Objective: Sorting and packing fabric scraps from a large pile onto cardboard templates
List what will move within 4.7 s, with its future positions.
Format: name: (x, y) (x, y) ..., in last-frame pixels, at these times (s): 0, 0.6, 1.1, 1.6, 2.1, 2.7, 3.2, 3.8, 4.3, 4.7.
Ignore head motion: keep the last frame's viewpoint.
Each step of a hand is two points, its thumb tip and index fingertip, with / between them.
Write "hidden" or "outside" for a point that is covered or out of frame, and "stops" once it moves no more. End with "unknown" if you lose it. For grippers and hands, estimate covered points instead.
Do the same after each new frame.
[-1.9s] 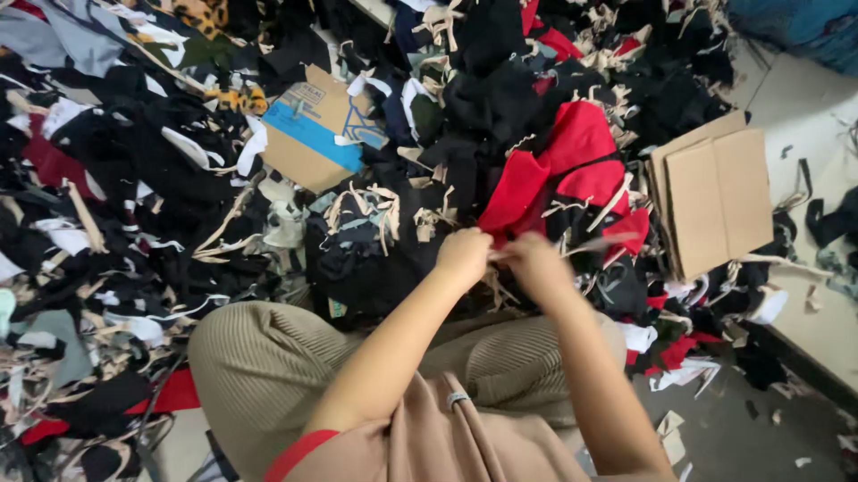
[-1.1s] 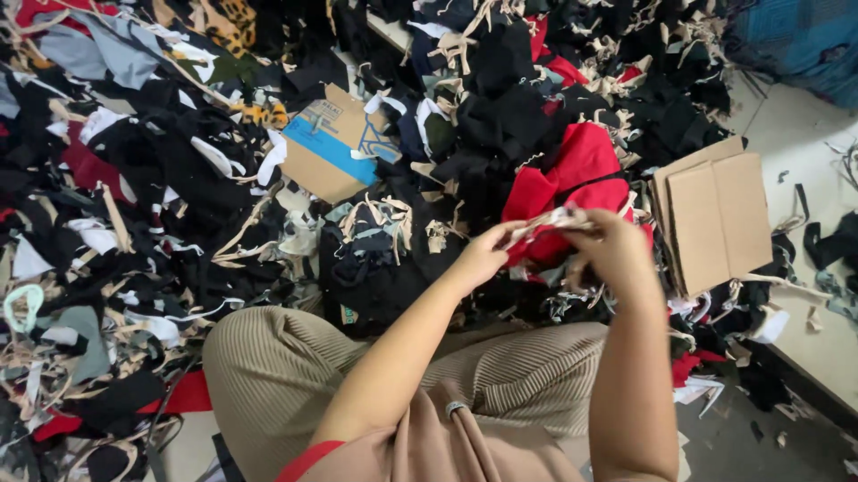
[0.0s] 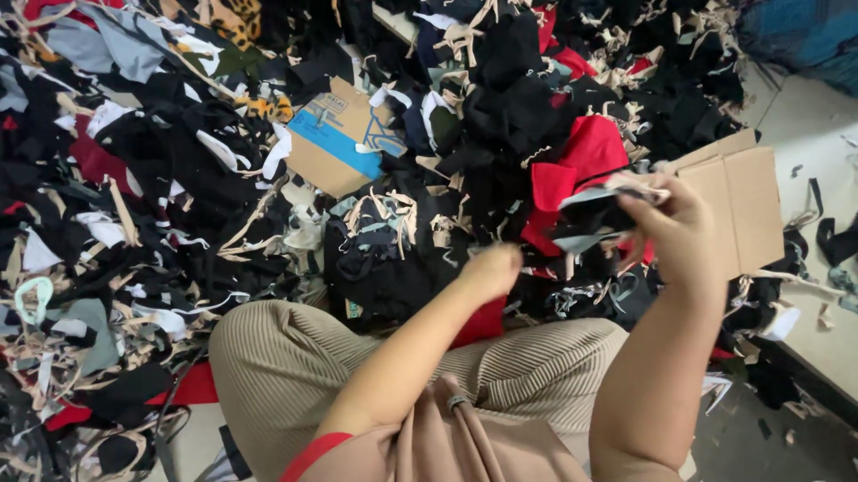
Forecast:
bunch of black, grey and beige scraps: (606, 214) (568, 200) (397, 247) (391, 253) (383, 249) (383, 249) (383, 249) (393, 261) (392, 264) (391, 269)
long red fabric strip: (552, 194) (594, 134) (495, 249) (502, 251) (490, 240) (468, 204) (536, 155) (524, 161) stops
left hand: (513, 265)/(515, 271) (519, 241)/(507, 181) (375, 259)/(375, 235) (367, 258)/(352, 234) (408, 277)/(410, 256) (439, 255)/(419, 205) (427, 220)/(428, 205) (392, 275)/(382, 250) (381, 279)/(381, 262) (372, 275)/(376, 267)
right hand: (623, 202)/(631, 196) (586, 180)/(596, 166) (398, 234)/(405, 221) (442, 230)/(434, 217) (551, 205)/(533, 211) (474, 185)/(456, 177) (520, 155)/(569, 126) (408, 269)/(416, 254) (408, 283)/(400, 263) (409, 283)/(395, 277)

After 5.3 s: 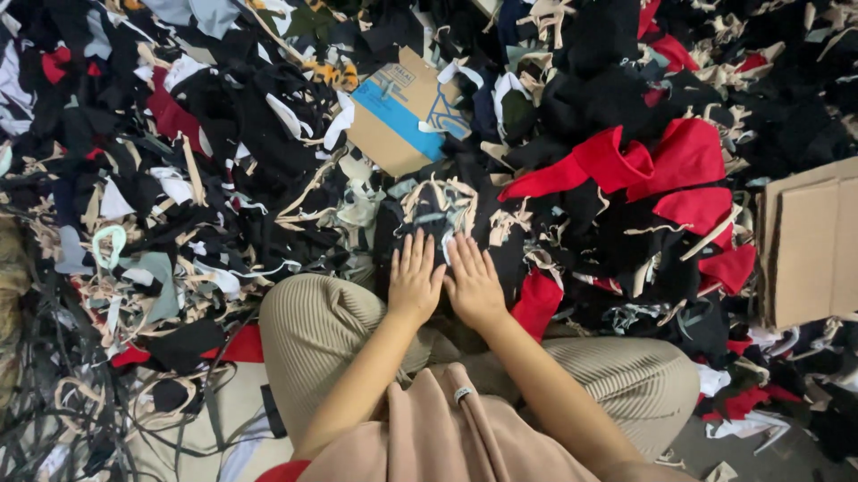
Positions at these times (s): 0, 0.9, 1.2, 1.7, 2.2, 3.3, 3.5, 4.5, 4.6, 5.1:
long red fabric strip: (597, 162) (597, 162) (597, 162) (633, 169) (619, 177) stops
tangled bunch of beige strips: hidden hidden hidden (523, 158) (523, 158) (642, 32) (641, 32) (507, 217) (500, 229) (486, 254)
left hand: (444, 267)/(431, 237) (457, 248)/(452, 211) (473, 243)/(478, 210) (467, 250)/(468, 214) (470, 250)/(471, 214) (472, 248)/(470, 212) (477, 221)/(471, 189) (510, 205)/(508, 205) (501, 223)/(495, 222) (480, 263)/(465, 259)
right hand: (442, 278)/(449, 241) (456, 226)/(454, 199) (474, 231)/(473, 204) (583, 184)/(591, 166) (503, 212)/(511, 186) (651, 27)/(671, 2) (644, 25)/outside (514, 211)/(516, 198) (516, 229)/(520, 219) (503, 268)/(502, 251)

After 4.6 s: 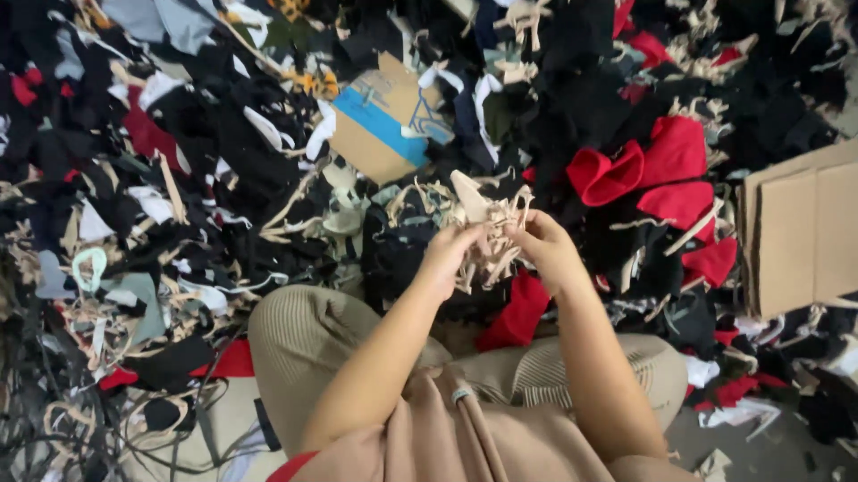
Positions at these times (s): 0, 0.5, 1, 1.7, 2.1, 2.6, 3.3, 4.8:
tangled bunch of beige strips: (488, 230) (477, 256) (476, 256) (475, 263) (473, 261) (460, 257) (467, 252) (458, 261)
left hand: (488, 225)/(482, 224) (470, 265)/(456, 261) (460, 267)/(437, 252) (473, 301)/(454, 246) (473, 303)/(455, 248) (468, 302)/(457, 247) (475, 280)/(461, 233) (480, 255)/(477, 222)
right hand: (503, 231)/(507, 219) (494, 269)/(492, 252) (494, 267)/(501, 262) (491, 262)/(500, 256) (497, 253)/(495, 245) (464, 245)/(462, 233) (483, 220)/(484, 219) (459, 179)/(466, 164)

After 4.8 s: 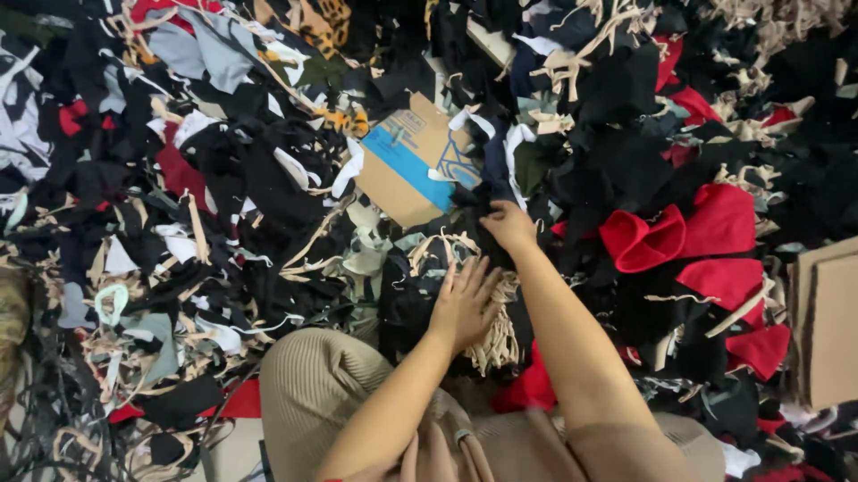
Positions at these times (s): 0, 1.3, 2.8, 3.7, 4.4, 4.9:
short red fabric strip: (530, 383) (530, 383) (464, 299) (457, 343) (464, 355) (464, 355)
left hand: (501, 306)/(500, 270) (472, 292)/(468, 261) (413, 292)/(411, 272) (397, 351)/(403, 317) (458, 320)/(446, 287) (454, 319)/(441, 286)
right hand: (484, 219)/(492, 204) (474, 293)/(485, 263) (552, 290)/(553, 297) (519, 352)/(519, 329) (470, 317)/(491, 282) (467, 318)/(488, 283)

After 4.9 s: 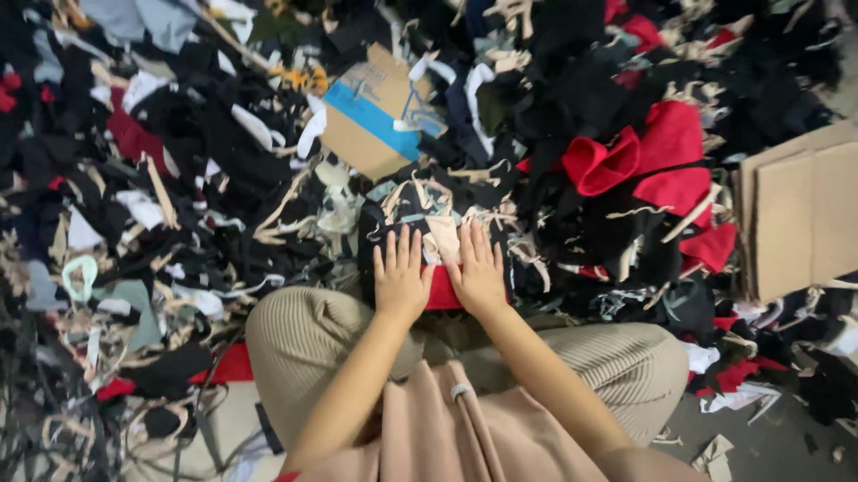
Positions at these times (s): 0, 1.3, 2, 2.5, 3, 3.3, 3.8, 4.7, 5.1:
long red fabric strip: (599, 162) (484, 222) (462, 237) (448, 243) (485, 239) (481, 246) (447, 245) stops
left hand: (433, 264)/(417, 233) (439, 267)/(433, 222) (387, 234)/(366, 206) (513, 218)/(502, 213) (473, 225)/(475, 216) (476, 245)/(478, 241) (410, 240)/(399, 227) (378, 257)/(369, 254) (379, 273)/(370, 262)
right hand: (445, 262)/(463, 227) (570, 202)/(571, 201) (543, 226)/(549, 228) (515, 232)/(532, 221) (572, 217)/(605, 199) (544, 245)/(593, 221) (507, 233)/(513, 229) (498, 243)/(511, 235) (506, 241)/(512, 237)

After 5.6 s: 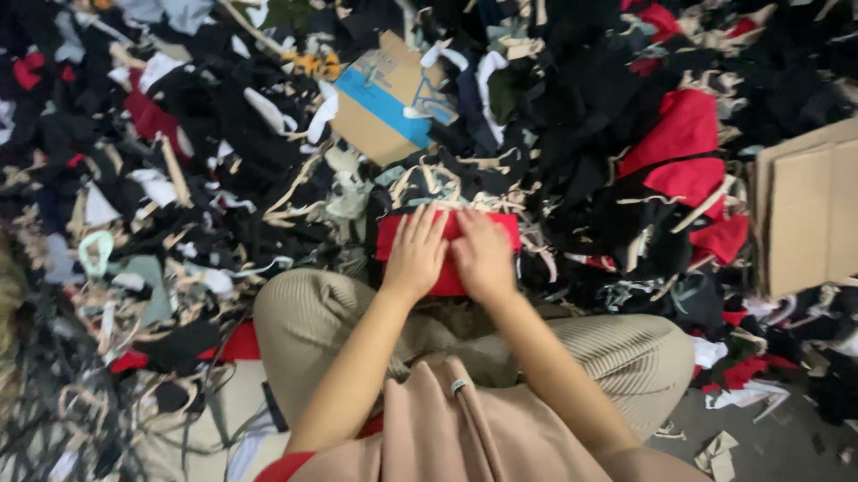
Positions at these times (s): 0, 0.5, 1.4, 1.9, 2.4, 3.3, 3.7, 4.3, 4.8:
triangular red fabric piece: (686, 179) (686, 179) (705, 177) (499, 179) (427, 201) stops
left hand: (444, 240)/(444, 212) (507, 223)/(515, 194) (687, 161)/(685, 152) (465, 162)/(461, 153) (373, 206)/(369, 203) (377, 230)/(373, 229) (427, 237)/(415, 205) (538, 219)/(545, 211) (611, 201)/(613, 195)
right hand: (458, 241)/(458, 214) (504, 214)/(503, 201) (726, 179)/(687, 171) (559, 178)/(554, 171) (468, 198)/(477, 189) (469, 215)/(475, 202) (435, 236)/(444, 204) (636, 193)/(634, 176) (660, 145)/(667, 153)

